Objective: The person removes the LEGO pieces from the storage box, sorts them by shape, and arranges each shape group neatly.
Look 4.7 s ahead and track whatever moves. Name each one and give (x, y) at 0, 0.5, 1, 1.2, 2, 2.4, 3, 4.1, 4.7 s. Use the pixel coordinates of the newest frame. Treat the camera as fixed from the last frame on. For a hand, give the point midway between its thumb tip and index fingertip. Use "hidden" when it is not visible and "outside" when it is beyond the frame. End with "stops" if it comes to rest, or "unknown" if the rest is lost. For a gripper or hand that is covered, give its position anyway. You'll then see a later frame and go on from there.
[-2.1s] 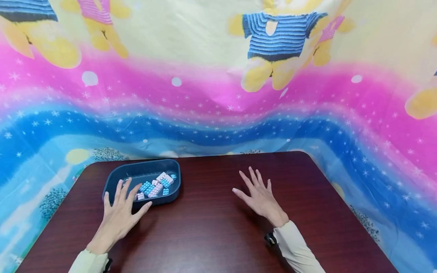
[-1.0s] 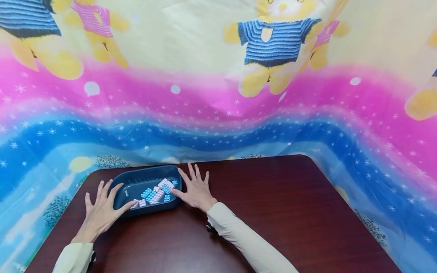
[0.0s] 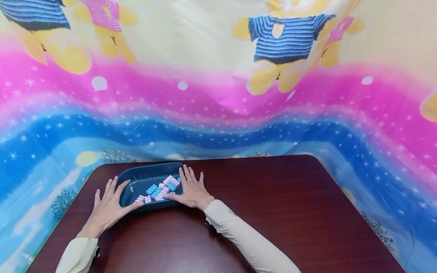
dark blue plastic storage box: (151, 187) (157, 189) (168, 192) (168, 193) (170, 198) stops
blue rectangular LEGO brick: (156, 193) (163, 195) (172, 199) (173, 200) (174, 205) (173, 206) (173, 206) (173, 197) (174, 196)
small square pink LEGO brick: (162, 186) (168, 188) (178, 192) (178, 193) (179, 198) stops
blue rectangular LEGO brick: (152, 190) (158, 192) (167, 196) (168, 197) (169, 202) stops
left hand: (135, 191) (144, 195) (153, 199) unknown

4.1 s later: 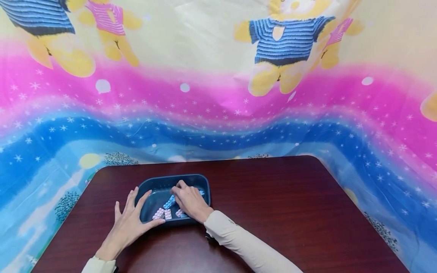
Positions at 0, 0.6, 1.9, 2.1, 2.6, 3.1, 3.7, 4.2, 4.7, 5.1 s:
blue rectangular LEGO brick: (175, 198) (177, 197) (204, 193) (211, 190) (223, 200) stops
right hand: (174, 195) (174, 197) (201, 194) (209, 191) (221, 201) (220, 205) (220, 199) (201, 177) (182, 187) (180, 196)

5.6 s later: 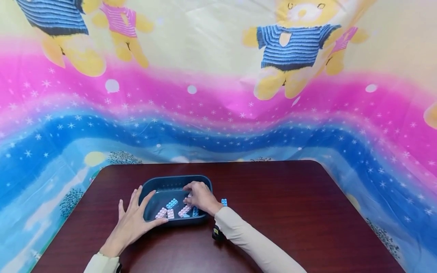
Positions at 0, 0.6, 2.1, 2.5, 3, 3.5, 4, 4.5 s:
right hand: (185, 197) (186, 198) (184, 206) (183, 206) (182, 200) (184, 205) (183, 207) (183, 202)

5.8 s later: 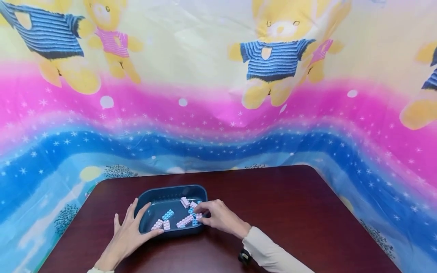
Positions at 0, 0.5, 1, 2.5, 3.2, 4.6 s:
small square pink LEGO brick: (199, 216) (208, 214) (219, 226) stops
right hand: (197, 216) (206, 216) (219, 227) (216, 216) (193, 206) (176, 211)

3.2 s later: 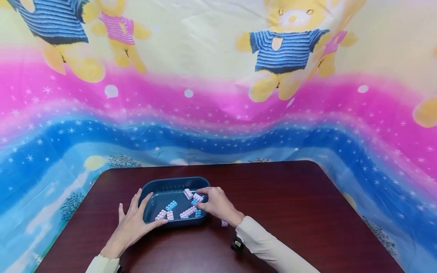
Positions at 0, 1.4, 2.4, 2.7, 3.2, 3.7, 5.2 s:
right hand: (197, 199) (180, 203) (173, 203) (170, 203) (169, 207) stops

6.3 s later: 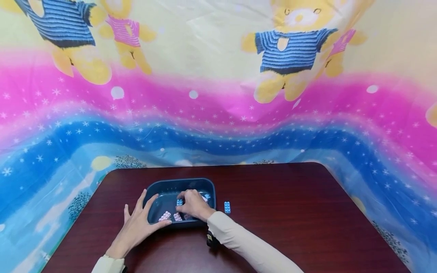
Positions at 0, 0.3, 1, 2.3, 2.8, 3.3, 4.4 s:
blue rectangular LEGO brick: (180, 202) (184, 202) (196, 198) (217, 194) (228, 199) (235, 205) (235, 206)
right hand: (178, 204) (183, 203) (194, 200) (217, 196) (227, 199) (234, 206) (234, 207)

